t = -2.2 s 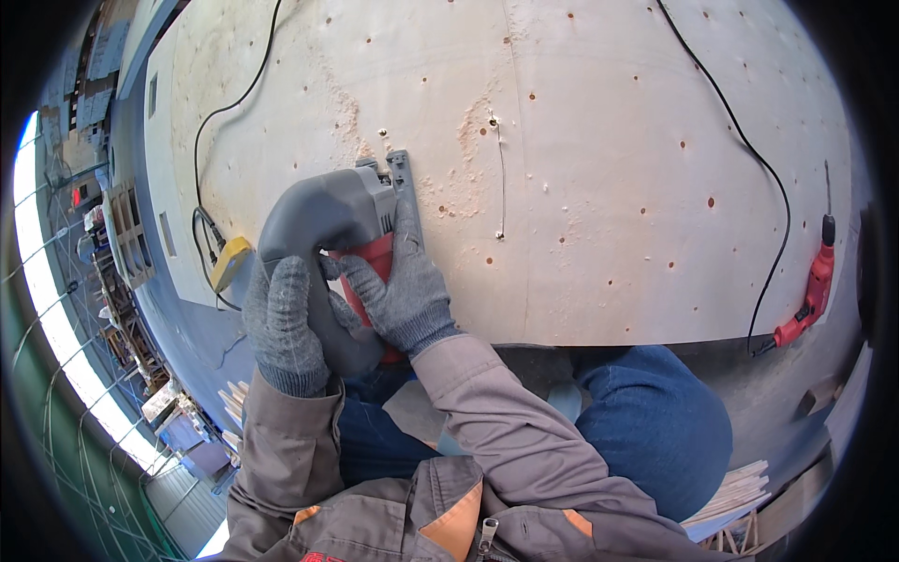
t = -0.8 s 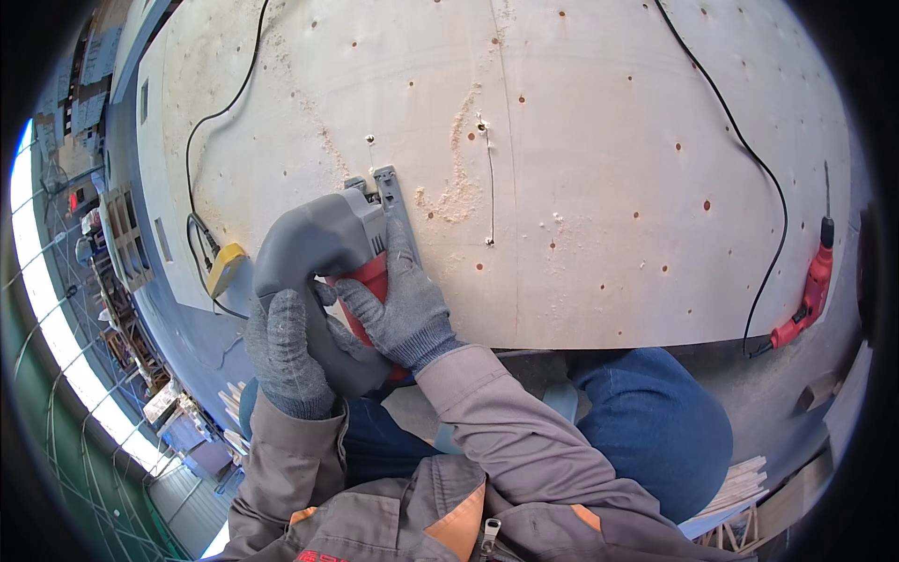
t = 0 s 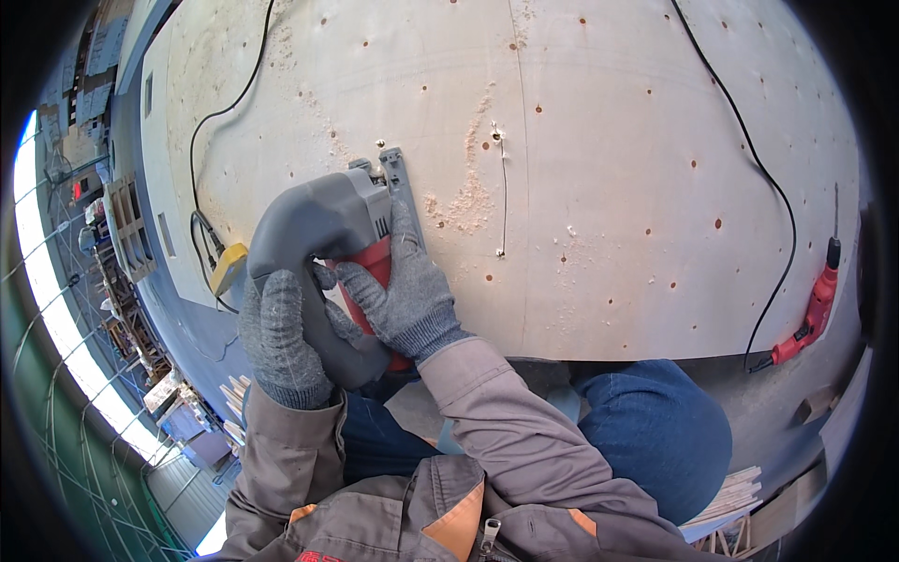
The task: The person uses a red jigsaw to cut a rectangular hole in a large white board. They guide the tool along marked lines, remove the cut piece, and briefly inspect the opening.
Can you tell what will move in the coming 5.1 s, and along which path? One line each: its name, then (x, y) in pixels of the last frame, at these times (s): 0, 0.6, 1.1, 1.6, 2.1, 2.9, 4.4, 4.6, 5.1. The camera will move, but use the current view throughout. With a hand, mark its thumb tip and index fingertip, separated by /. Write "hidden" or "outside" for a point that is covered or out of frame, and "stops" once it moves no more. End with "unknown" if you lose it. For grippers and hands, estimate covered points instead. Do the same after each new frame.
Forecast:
red and grey jigsaw: (333, 253) (328, 235) (325, 215) (326, 213) (337, 215) (413, 169) (276, 314) (464, 346) (645, 281)
left hand: (281, 278)/(293, 242) (272, 259)/(282, 223) (267, 234)/(281, 203) (264, 221)/(284, 195) (280, 196)/(301, 184) (252, 340)/(232, 275) (102, 374)/(100, 347) (104, 374)/(99, 346) (123, 380)/(118, 341)
right hand: (338, 269)/(413, 190) (332, 254)/(409, 183) (329, 232)/(411, 160) (326, 225)/(408, 156) (337, 213)/(411, 146) (399, 165)/(440, 141) (235, 393)/(252, 284) (483, 435)/(515, 306) (668, 348)/(689, 264)

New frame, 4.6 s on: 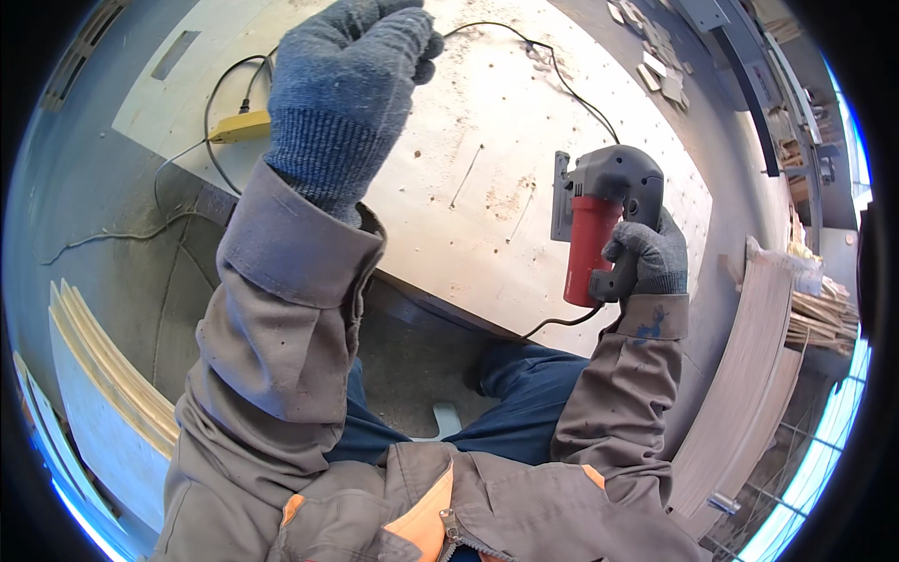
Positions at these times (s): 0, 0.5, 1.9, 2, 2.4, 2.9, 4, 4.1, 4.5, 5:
red and grey jigsaw: (607, 214) (617, 238) (580, 208) (577, 206) (573, 201) stops
left hand: (407, 14)/(417, 7) (483, 70)/(479, 55) (497, 95)/(490, 66) (494, 94)/(487, 66) (494, 104)/(489, 78) (520, 199)/(511, 188) (548, 214)/(553, 208) stops
right hand: (622, 229)/(622, 207) (625, 258)/(628, 238) (607, 237)/(603, 208) (606, 234)/(602, 206) (603, 225)/(597, 201) (598, 225)/(595, 201) (595, 215)/(596, 204) stops

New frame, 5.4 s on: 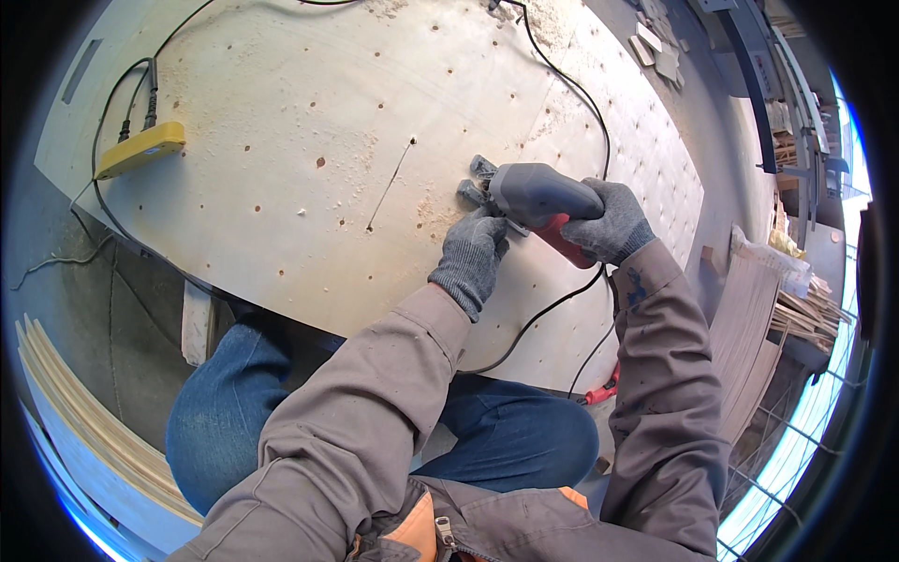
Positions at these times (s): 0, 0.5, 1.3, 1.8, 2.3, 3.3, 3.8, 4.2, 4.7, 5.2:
red and grey jigsaw: (535, 202) (530, 199) (521, 190) (517, 185) (511, 181) (492, 167) (489, 162) (485, 159) stops
left hand: (502, 223)/(512, 212) (495, 216)/(506, 204) (487, 208)/(498, 198) (479, 200)/(490, 186) (472, 201)/(481, 184) (460, 193)/(466, 181) (459, 193)/(465, 176) (453, 190)/(457, 168) stops
right hand: (572, 228)/(568, 209) (567, 224)/(565, 203) (553, 215)/(557, 195) (549, 210)/(553, 190) (543, 206)/(545, 185) (526, 190)/(527, 170) (523, 186)/(527, 169) (519, 182)/(520, 163) (514, 178)/(517, 160) (511, 175)/(515, 152)

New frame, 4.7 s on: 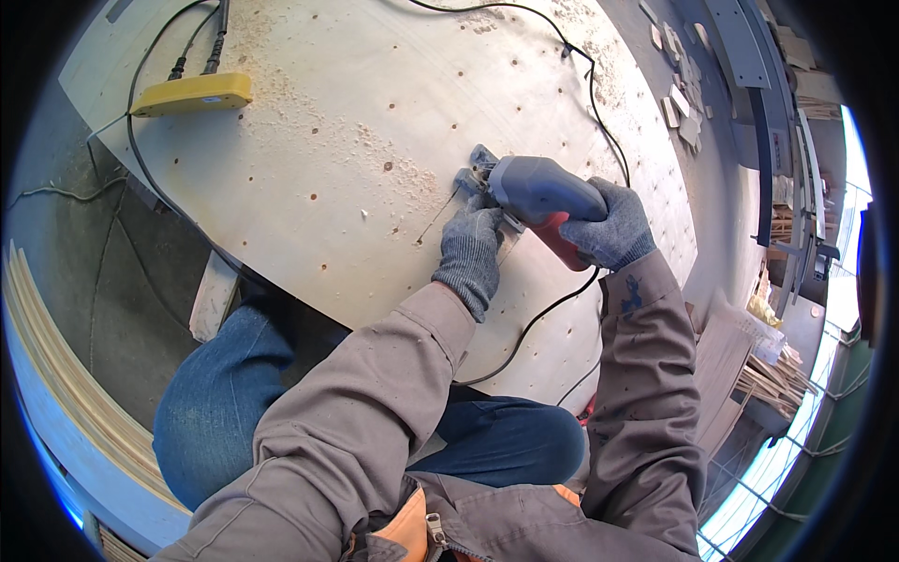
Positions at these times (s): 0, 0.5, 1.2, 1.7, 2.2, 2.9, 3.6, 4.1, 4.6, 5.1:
red and grey jigsaw: (535, 198) (535, 197) (530, 194) (530, 187) (531, 187) (541, 194) (557, 332) (541, 334) (511, 326) (521, 327)
left hand: (492, 212)/(497, 193) (495, 213)/(501, 194) (488, 226)/(490, 206) (339, 154)/(427, 99) outside unknown
right hand: (567, 227)/(569, 209) (565, 223)/(568, 201) (551, 209)/(553, 185) (553, 204)/(548, 178) (561, 207)/(554, 178) (570, 218)/(565, 186) (586, 363)/(588, 332) (560, 366)/(566, 338) (531, 361)/(538, 336) (534, 354)/(539, 332)

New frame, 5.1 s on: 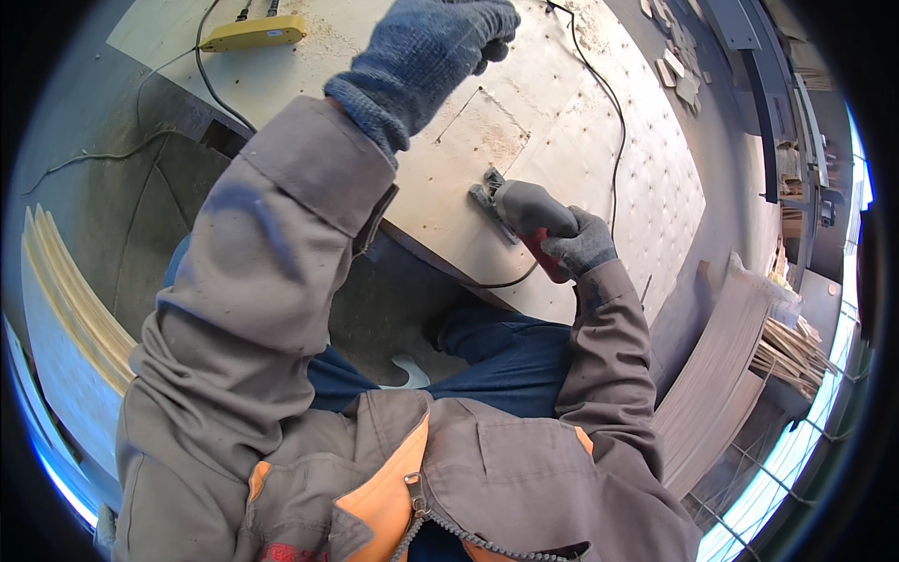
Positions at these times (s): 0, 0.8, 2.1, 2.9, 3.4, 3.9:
left hand: (498, 17)/(503, 19) (507, 242)/(513, 245) (540, 237)/(539, 242) (562, 238)/(563, 210) stops

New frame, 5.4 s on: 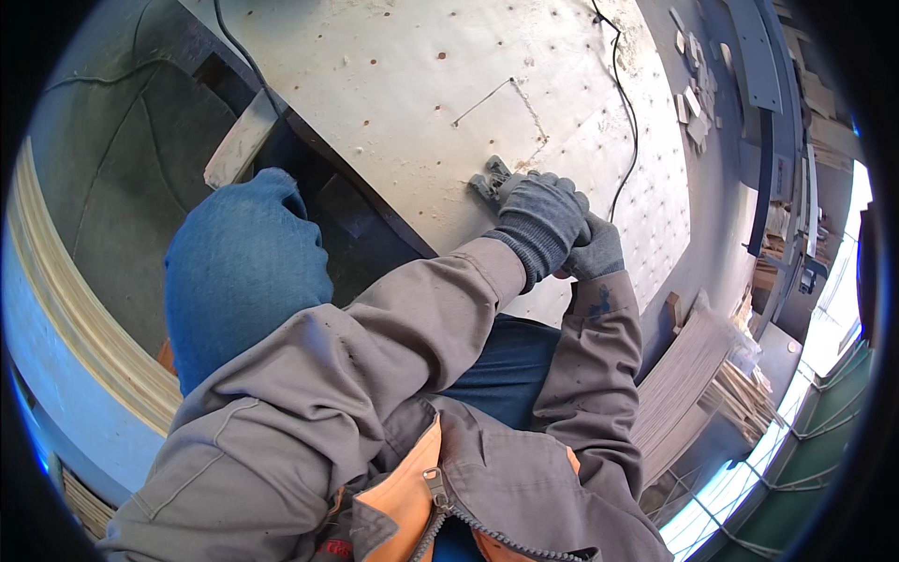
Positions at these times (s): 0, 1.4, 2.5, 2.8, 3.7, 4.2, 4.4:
red and grey jigsaw: (523, 208) (517, 199) (513, 190) (510, 188) (506, 181) (504, 176) (503, 173)
left hand: (575, 236)/(567, 215) (569, 228)/(566, 194) (563, 243)/(562, 185) (563, 236)/(560, 183) (565, 218)/(556, 172) unknown
right hand: (548, 245)/(557, 217) (548, 231)/(558, 202) (545, 222)/(554, 193) (544, 218)/(553, 190) (541, 210)/(551, 182) (541, 205)/(549, 175) (540, 204)/(548, 173)

